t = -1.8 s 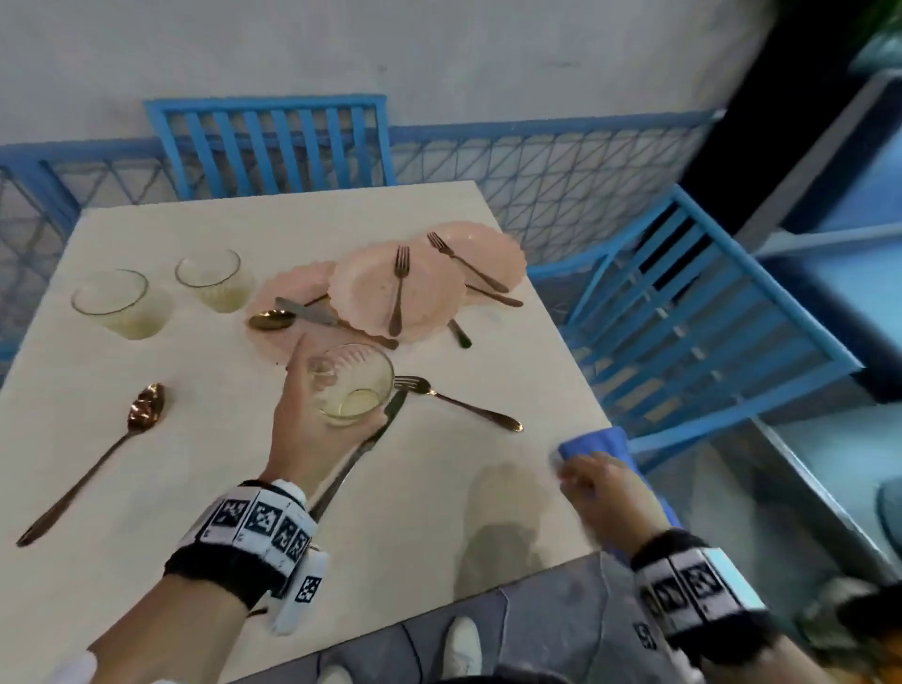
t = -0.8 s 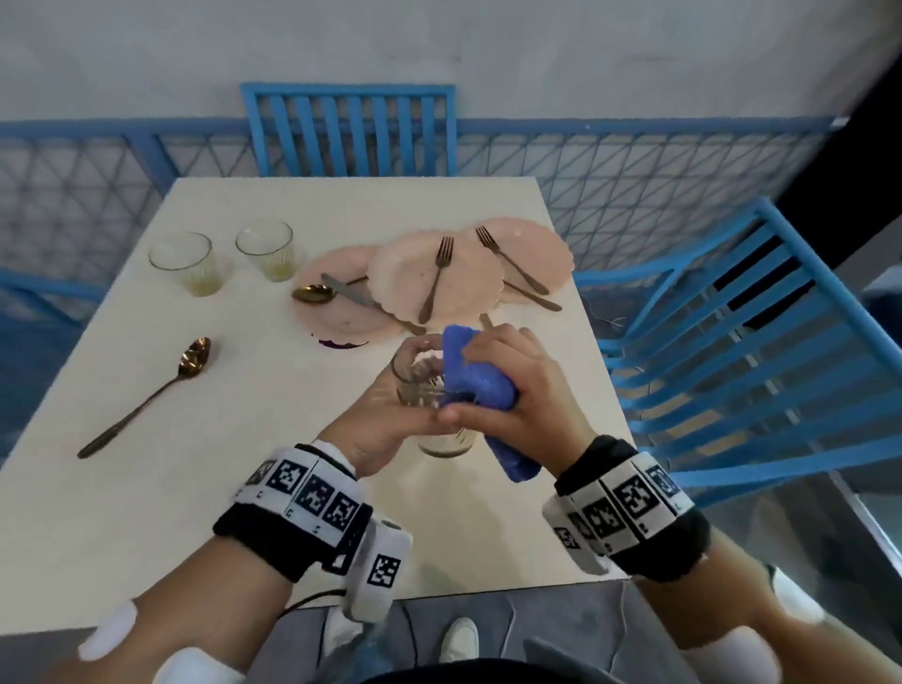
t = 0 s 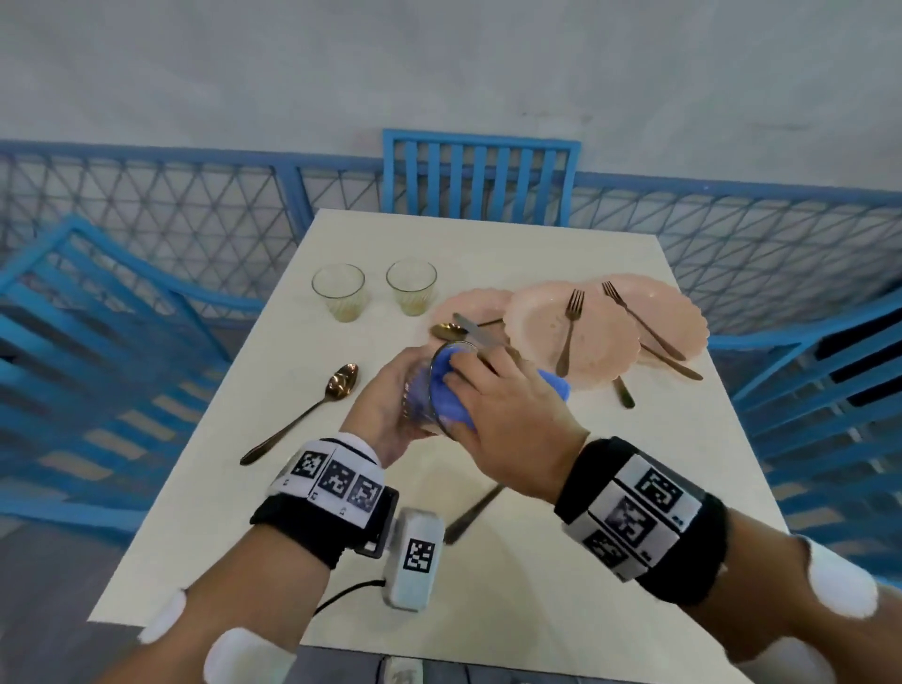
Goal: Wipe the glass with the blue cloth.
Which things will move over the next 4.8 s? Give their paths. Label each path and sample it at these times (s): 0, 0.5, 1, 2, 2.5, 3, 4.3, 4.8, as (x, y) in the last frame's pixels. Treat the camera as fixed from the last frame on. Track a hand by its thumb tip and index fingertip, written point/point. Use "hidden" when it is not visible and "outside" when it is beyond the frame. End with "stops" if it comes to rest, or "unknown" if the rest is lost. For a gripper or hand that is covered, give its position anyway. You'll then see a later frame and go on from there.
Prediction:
blue cloth: (465, 384) (437, 418) (434, 433) (460, 384) (487, 406) (508, 423) hidden hidden
ribbed drinking glass: (430, 395) (420, 363) (427, 384) (406, 406) (448, 384) (388, 364) hidden (416, 393)
left hand: (442, 346)/(460, 352) (379, 294)/(417, 292) (428, 345)/(430, 344) (440, 396)/(472, 376) (471, 434)/(435, 344) (432, 403)/(376, 299) unknown
right hand: (449, 423)/(457, 399) (435, 369)/(418, 396) (409, 430)/(396, 387) (420, 425)/(417, 396) unknown

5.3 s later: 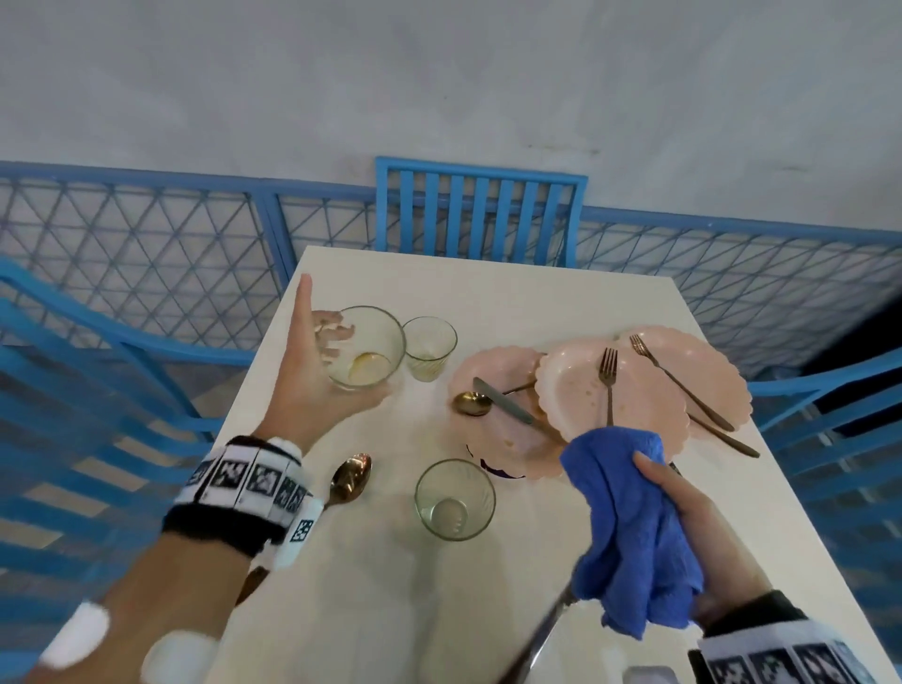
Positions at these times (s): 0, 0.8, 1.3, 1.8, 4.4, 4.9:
blue cloth: (634, 529) (721, 579) (702, 628) outside (705, 662) (671, 607)
ribbed drinking glass: (362, 348) (735, 620) (633, 593) (647, 583) (713, 604) (633, 551)
left hand: (394, 383)/(306, 276) (659, 524)/(645, 495) (568, 516)/(604, 529) (614, 490)/(598, 477) (727, 625)/(655, 510) (586, 509)/(634, 536)
right hand: (639, 450)/(586, 454) (697, 526)/(685, 522) unknown

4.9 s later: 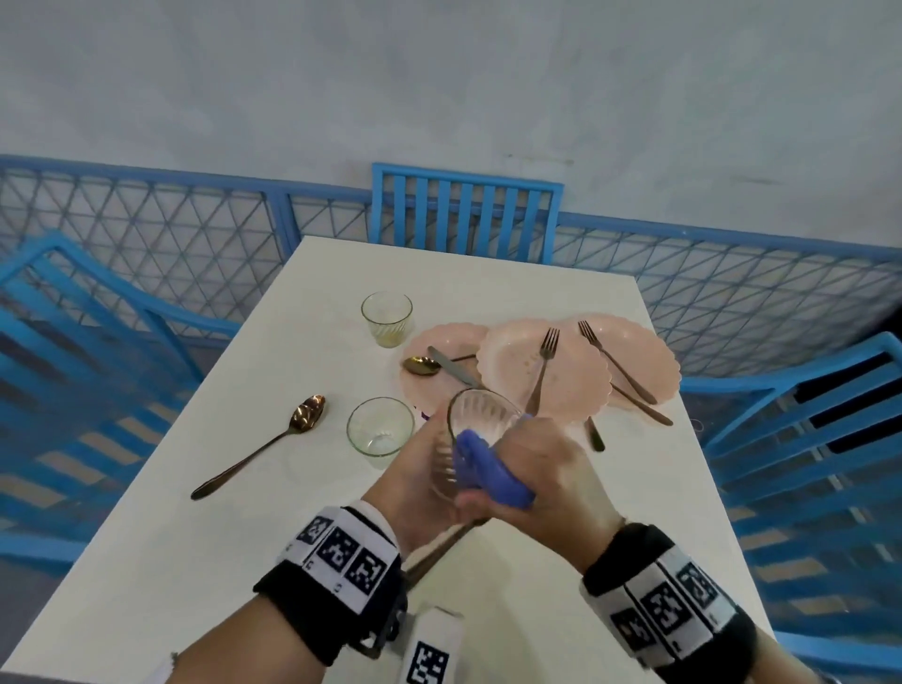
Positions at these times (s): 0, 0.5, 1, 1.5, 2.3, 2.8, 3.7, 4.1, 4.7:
blue cloth: (489, 470) (486, 473) (529, 440) (491, 442) (458, 410) (587, 468) (524, 429) (448, 501) (421, 453)
ribbed drinking glass: (476, 437) (465, 425) (455, 431) (445, 446) stops
ribbed drinking glass: (388, 319) (388, 319) (388, 319) (389, 315) (429, 347) (528, 423) (470, 440) (448, 430) (429, 424)
left hand: (456, 414)/(496, 440) (452, 395)/(460, 393) (374, 338)/(347, 306) (409, 339)/(372, 284) (461, 346)/(440, 318) (512, 353)/(581, 396) (471, 409)/(492, 411) (430, 379)/(436, 389) (424, 365)/(428, 377)
right hand: (455, 479)/(495, 479) (444, 447)/(451, 432) (450, 450)/(454, 439) (462, 385)/(482, 411) (478, 372)/(465, 355) (573, 382)/(581, 407) (486, 497)/(472, 477) (442, 453)/(445, 470) (396, 498)/(399, 443)

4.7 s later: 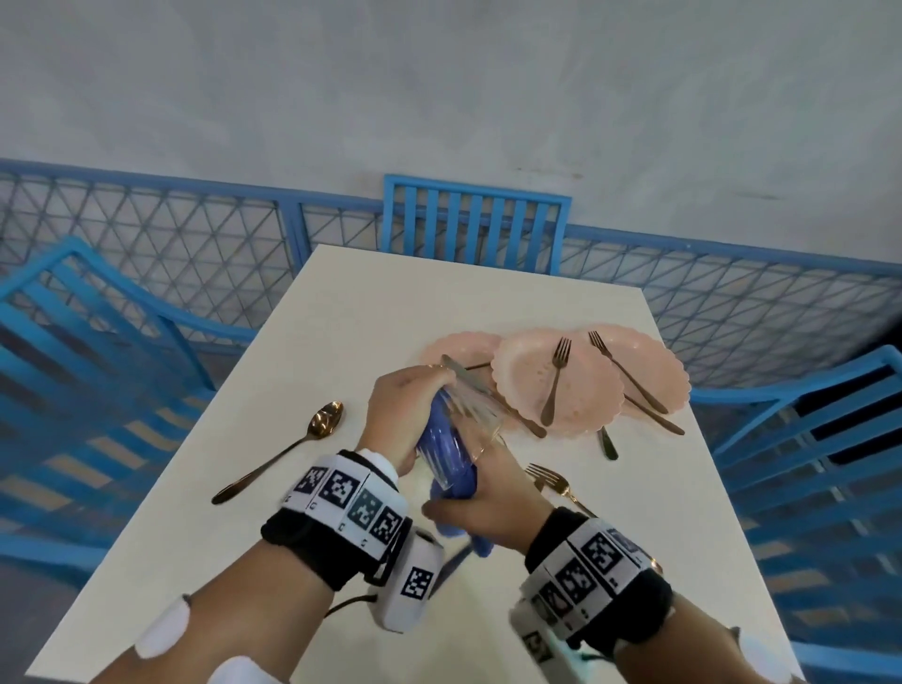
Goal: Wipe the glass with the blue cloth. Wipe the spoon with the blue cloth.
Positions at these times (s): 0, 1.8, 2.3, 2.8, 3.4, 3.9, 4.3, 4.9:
blue cloth: (450, 458) hidden hidden (569, 431) (541, 439) (480, 413) (520, 423) (615, 434)
ribbed drinking glass: (458, 430) (514, 456) (479, 453) (413, 502) stops
large gold spoon: (286, 450) (286, 450) (286, 450) (286, 450) (286, 450) (296, 442) (318, 416) (639, 525)
left hand: (452, 373)/(457, 385) (514, 435)/(535, 395) (507, 508)/(462, 424) (438, 553)/(406, 470) (380, 548)/(382, 503) (278, 455)/(272, 448) (314, 430)/(318, 439) (625, 518)/(629, 535)

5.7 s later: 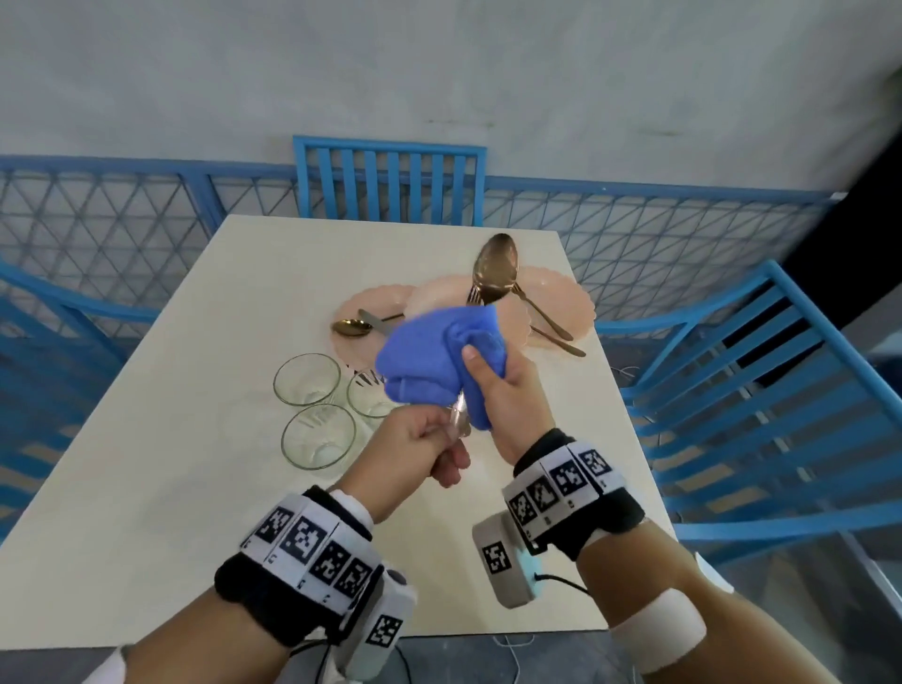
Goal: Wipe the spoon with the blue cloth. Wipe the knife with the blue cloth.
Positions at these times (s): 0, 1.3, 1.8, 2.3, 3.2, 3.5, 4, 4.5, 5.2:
blue cloth: (440, 355) (422, 326) (443, 343) (389, 406) (442, 415) (453, 413) (514, 382) (563, 413) (525, 404)
large gold spoon: (475, 338) (411, 422) (428, 398) (403, 377) (253, 496) (250, 503) (243, 488) stops
table knife: (388, 469) (388, 469) (388, 469) (388, 469) (388, 469) (388, 469) (388, 469) (419, 466) (529, 465)
left hand: (449, 434)/(463, 449) (437, 376)/(431, 415) (427, 415)/(413, 452) (372, 358)/(382, 343) (246, 453)/(254, 475) (245, 466)/(221, 467) (394, 446)/(388, 451) (397, 479)/(392, 471) (529, 459)/(540, 483)
right hand: (464, 342)/(466, 340) (429, 306)/(432, 304) (463, 318)/(454, 324) (392, 373)/(388, 370) (444, 382)/(438, 387) (457, 379)/(448, 386) (526, 346)/(512, 344) (578, 377)/(563, 381) (549, 374)/(530, 369)

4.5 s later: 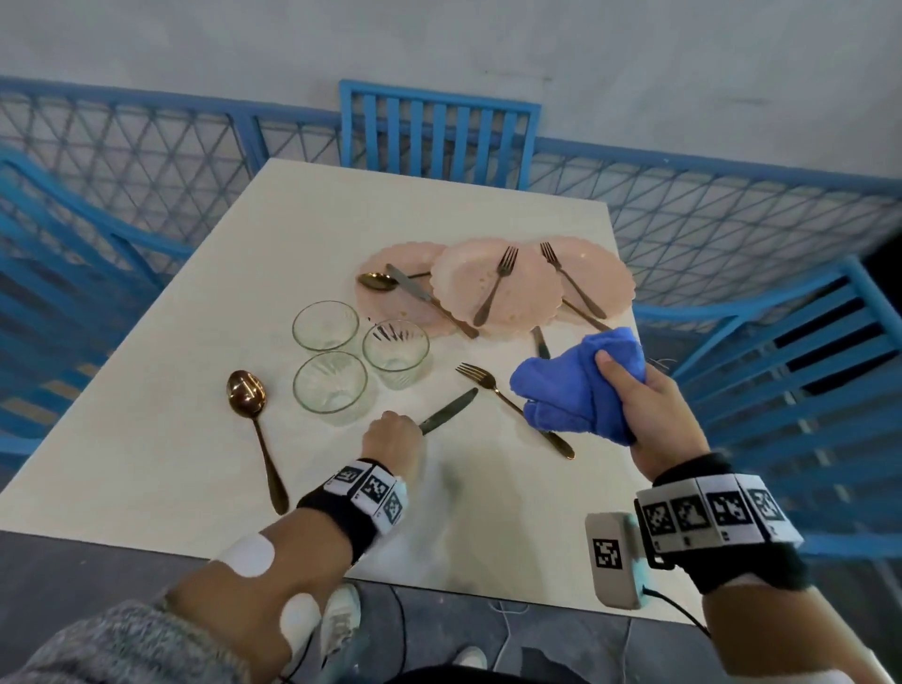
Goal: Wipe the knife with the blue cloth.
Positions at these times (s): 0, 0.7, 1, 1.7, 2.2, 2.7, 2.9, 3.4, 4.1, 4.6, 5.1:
blue cloth: (579, 386) (540, 372) (586, 334) (428, 325) (398, 369) (390, 428) (426, 455) (396, 352) (460, 326) (487, 344) (573, 334)
table knife: (427, 424) (538, 435) (578, 407) (419, 357) (404, 287) (354, 317) (295, 310) (382, 362) (250, 466) (300, 453) (298, 439)
left hand: (403, 434)/(400, 426) (537, 429)/(544, 454) (547, 436)/(550, 471) (413, 378)/(405, 405) (384, 290)/(409, 311) (386, 331)/(413, 356) (329, 323)/(338, 351) (384, 381)/(368, 421) (267, 482)/(269, 497) (311, 466)/(296, 464) (470, 428)/(463, 436)
right hand: (601, 350)/(584, 353) (570, 344)/(551, 337) (626, 301)/(604, 306) (456, 290)/(444, 297) (409, 333)/(399, 333) (369, 379)/(385, 377) (392, 413)/(403, 421) (396, 312)/(401, 327) (475, 273)/(464, 287) (504, 298)/(495, 308) (594, 291)/(583, 295)

